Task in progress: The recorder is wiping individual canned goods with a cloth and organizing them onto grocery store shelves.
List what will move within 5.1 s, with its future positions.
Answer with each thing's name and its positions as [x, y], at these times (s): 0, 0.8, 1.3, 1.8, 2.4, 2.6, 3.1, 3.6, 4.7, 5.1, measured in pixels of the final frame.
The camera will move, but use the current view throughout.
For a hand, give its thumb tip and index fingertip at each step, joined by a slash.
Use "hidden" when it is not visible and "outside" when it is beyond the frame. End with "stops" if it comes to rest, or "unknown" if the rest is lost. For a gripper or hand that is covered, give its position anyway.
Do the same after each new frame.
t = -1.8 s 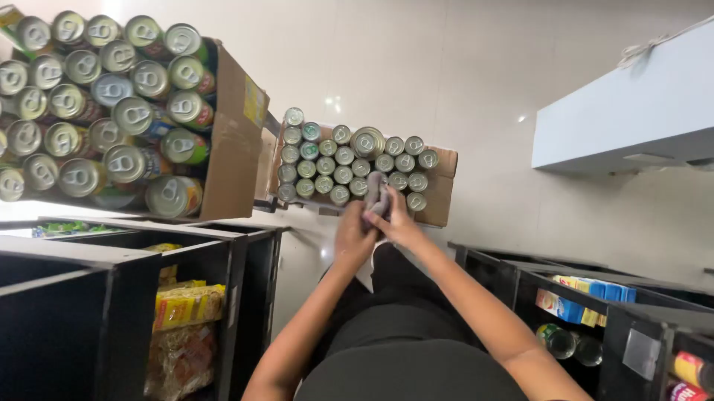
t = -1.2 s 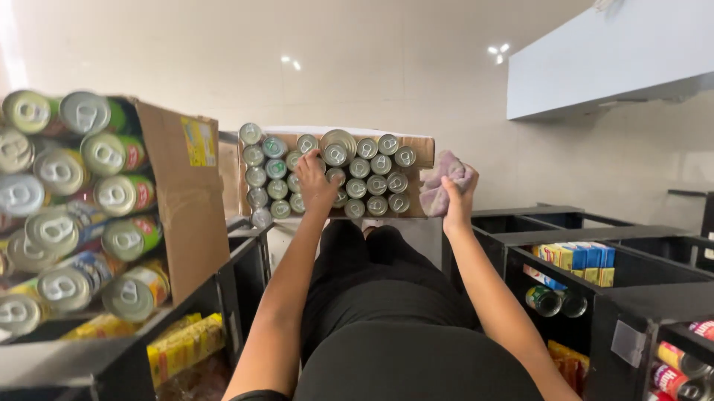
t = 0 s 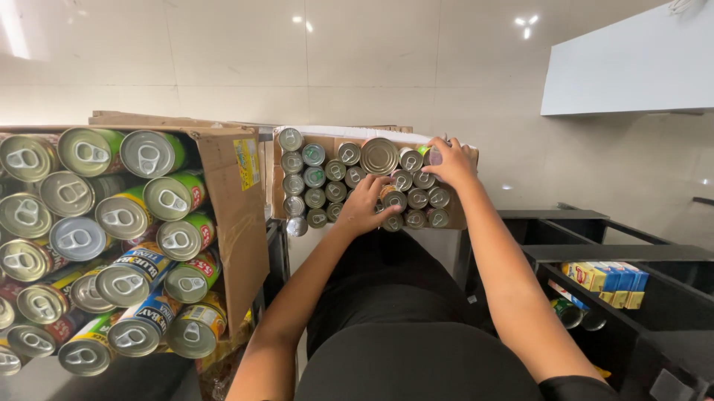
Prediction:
purple-gray cloth: [444, 149] [458, 175] [382, 139] [359, 186] [330, 391] [322, 389] outside outside outside outside
green and yellow can: [428, 156] [433, 181] [398, 187] [371, 216] [316, 344] [297, 388] outside outside outside outside
orange-labeled can: [392, 199] hidden hidden hidden [377, 205] [377, 205] [377, 205] hidden hidden hidden
left hand: [401, 211]/[392, 182] [440, 203]/[432, 159] [383, 158]/[390, 165] [353, 187]/[354, 184] [266, 351]/[289, 304] [279, 360]/[291, 333] outside outside outside outside
right hand: [423, 171]/[431, 144] [441, 186]/[447, 146] [374, 127]/[391, 139] [359, 176]/[346, 168] outside outside/[322, 394] outside outside outside outside

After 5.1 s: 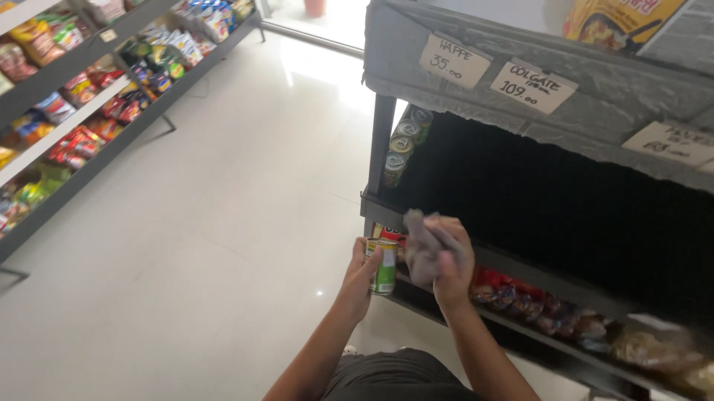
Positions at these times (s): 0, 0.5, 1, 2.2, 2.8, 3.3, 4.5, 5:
purple-gray cloth: [426, 246] [374, 314] [397, 271] [423, 219] [420, 213] [417, 208] [434, 172] [440, 164]
green and yellow can: [382, 266] [302, 265] outside [337, 221] [348, 192] [355, 190] [395, 176] [395, 176]
green can with silver lid: [421, 118] [421, 118] [421, 118] [421, 118] [421, 118] [421, 118] [421, 118] [429, 90]
left hand: [378, 249]/[379, 245] [351, 227]/[395, 251] [371, 279]/[382, 224] [401, 196]/[384, 164] [402, 192]/[390, 167] [391, 186]/[385, 163] [427, 180]/[424, 164] [437, 176]/[430, 157]
right hand: [442, 249]/[429, 228] [360, 333]/[368, 329] [401, 253]/[408, 261] [397, 199]/[419, 175] [399, 191]/[413, 185] [406, 189]/[418, 184] [445, 127]/[448, 120] [434, 102]/[430, 81]

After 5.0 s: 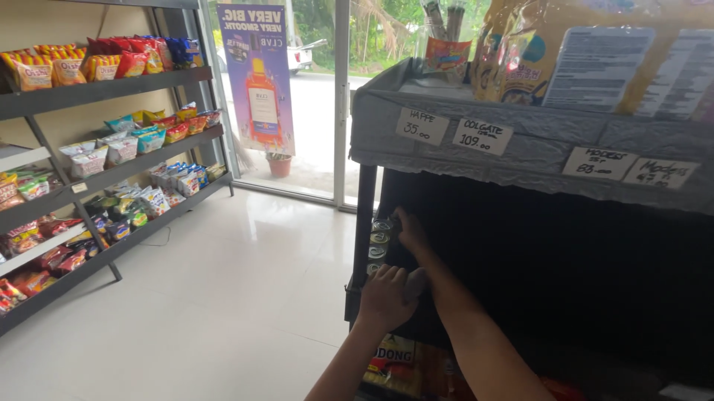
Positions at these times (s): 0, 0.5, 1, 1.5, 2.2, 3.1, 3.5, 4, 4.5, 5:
purple-gray cloth: [414, 284] [417, 289] [406, 337] outside outside hidden hidden hidden hidden hidden
green can with silver lid: [394, 221] [396, 231] [395, 242] stops
left hand: [413, 297]/[403, 279] [416, 299]/[405, 287] [409, 348]/[405, 315] outside/[406, 389] outside outside outside outside unknown
right hand: [401, 230]/[394, 214] [402, 226]/[398, 215] [402, 295]/[405, 282] outside/[433, 391] outside unknown

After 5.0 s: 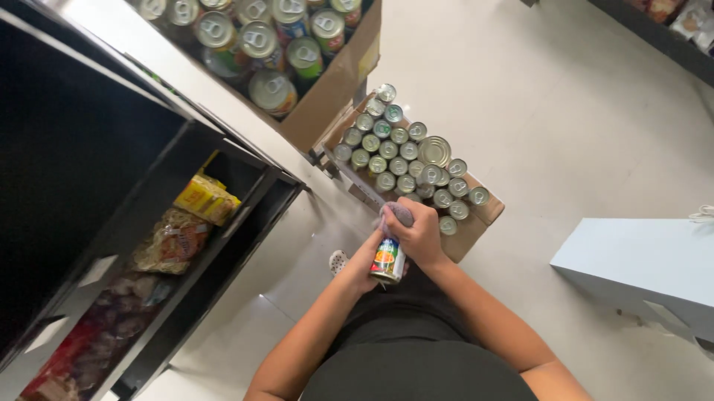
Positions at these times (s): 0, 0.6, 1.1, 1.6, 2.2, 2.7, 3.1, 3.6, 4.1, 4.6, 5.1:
purple-gray cloth: [395, 217] [320, 291] [273, 352] outside outside outside outside outside outside outside outside
blue, green and white can: [388, 258] [355, 297] [319, 337] [231, 397] outside outside outside outside outside outside outside
left hand: [379, 223]/[400, 230] [284, 249]/[317, 250] [268, 361]/[294, 321] outside/[201, 386] outside outside outside outside outside outside outside
right hand: [385, 212]/[389, 218] [333, 305]/[310, 309] [273, 346]/[260, 348] outside outside outside outside outside outside outside outside

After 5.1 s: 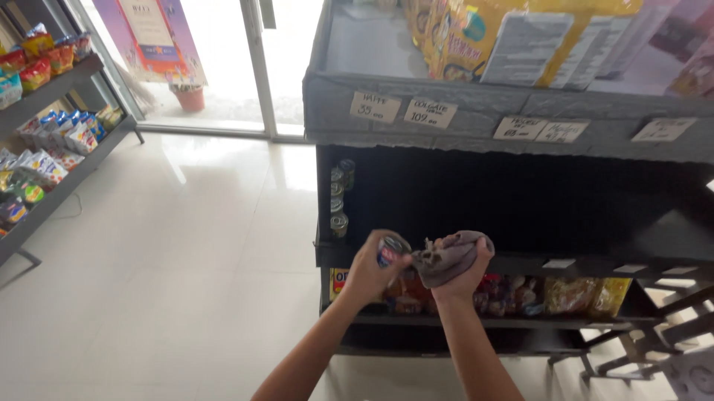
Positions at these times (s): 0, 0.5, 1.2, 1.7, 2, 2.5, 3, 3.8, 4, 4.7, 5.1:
purple-gray cloth: [450, 258] [401, 237] [472, 303] outside outside outside outside outside outside outside outside
blue, green and white can: [389, 252] [369, 227] [355, 248] stops
left hand: [416, 262]/[398, 244] [374, 229]/[367, 208] [453, 328]/[453, 312] outside outside outside outside outside outside outside outside
right hand: [481, 242]/[454, 240] [392, 233]/[394, 220] [486, 302]/[480, 286] outside outside outside outside outside outside outside outside

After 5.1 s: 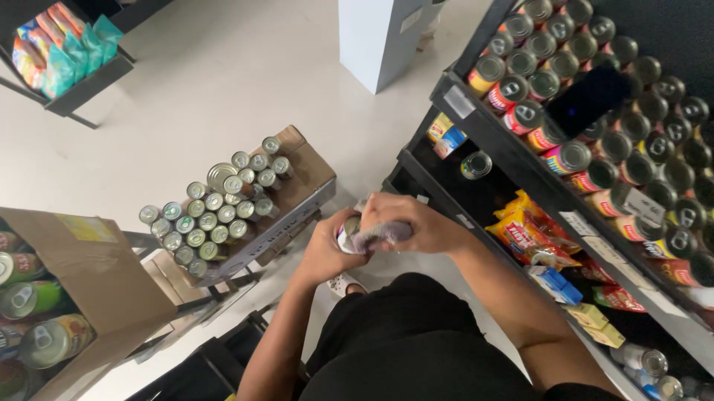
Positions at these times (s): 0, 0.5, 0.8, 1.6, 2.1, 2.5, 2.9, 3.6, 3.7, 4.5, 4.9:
purple-gray cloth: [385, 233] [481, 222] [504, 236] [483, 290] outside outside outside outside outside outside outside
white, blue and orange can: [351, 234] [433, 223] [448, 229] [482, 323] outside outside outside outside outside outside outside
left hand: [369, 255]/[367, 226] [447, 236]/[431, 206] [443, 212]/[447, 203] [447, 297]/[473, 291] outside outside outside outside outside outside outside
right hand: [375, 255]/[367, 236] [472, 237]/[469, 227] [492, 271]/[488, 217] [477, 297]/[468, 286] outside outside outside outside outside outside outside

